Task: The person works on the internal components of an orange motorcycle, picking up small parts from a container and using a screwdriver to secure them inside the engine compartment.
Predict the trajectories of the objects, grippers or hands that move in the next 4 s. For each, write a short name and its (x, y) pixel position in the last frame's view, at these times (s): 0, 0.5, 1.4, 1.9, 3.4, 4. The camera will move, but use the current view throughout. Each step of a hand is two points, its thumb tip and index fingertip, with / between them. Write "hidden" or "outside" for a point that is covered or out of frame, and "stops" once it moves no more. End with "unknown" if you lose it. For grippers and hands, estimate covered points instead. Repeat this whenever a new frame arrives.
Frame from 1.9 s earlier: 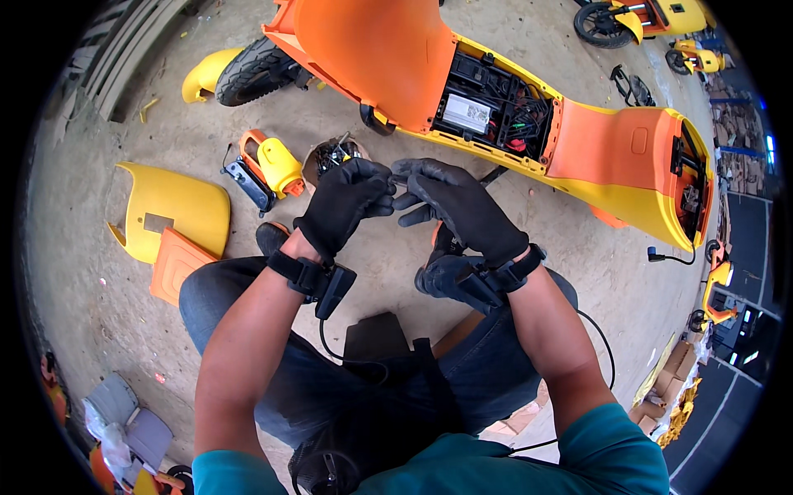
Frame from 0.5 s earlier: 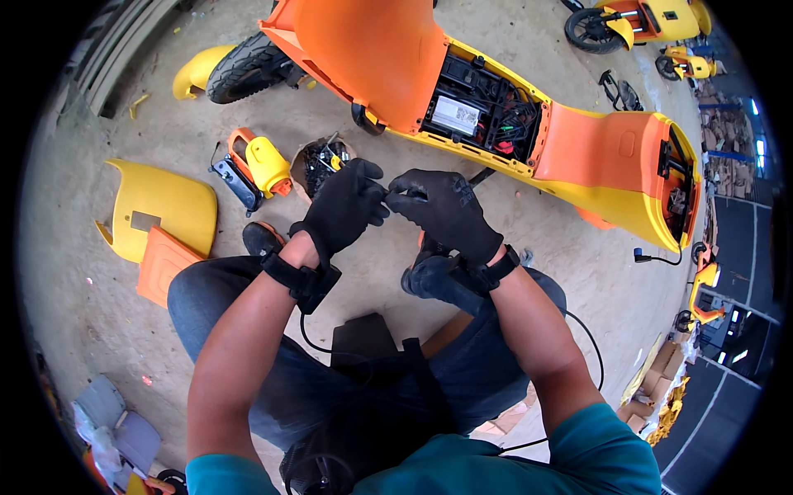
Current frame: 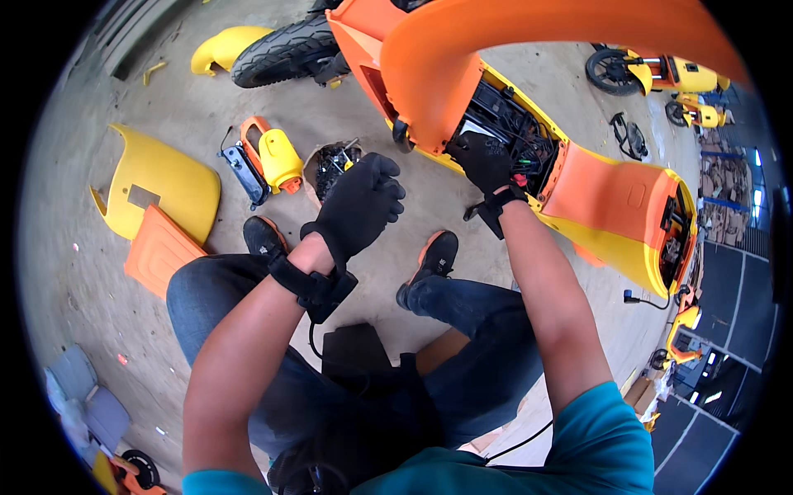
left hand: (394, 187)/(397, 176) (389, 174)/(390, 168) (411, 227)/(401, 229) (397, 180)/(390, 171) (418, 108)/(406, 103) (422, 108)/(404, 106)

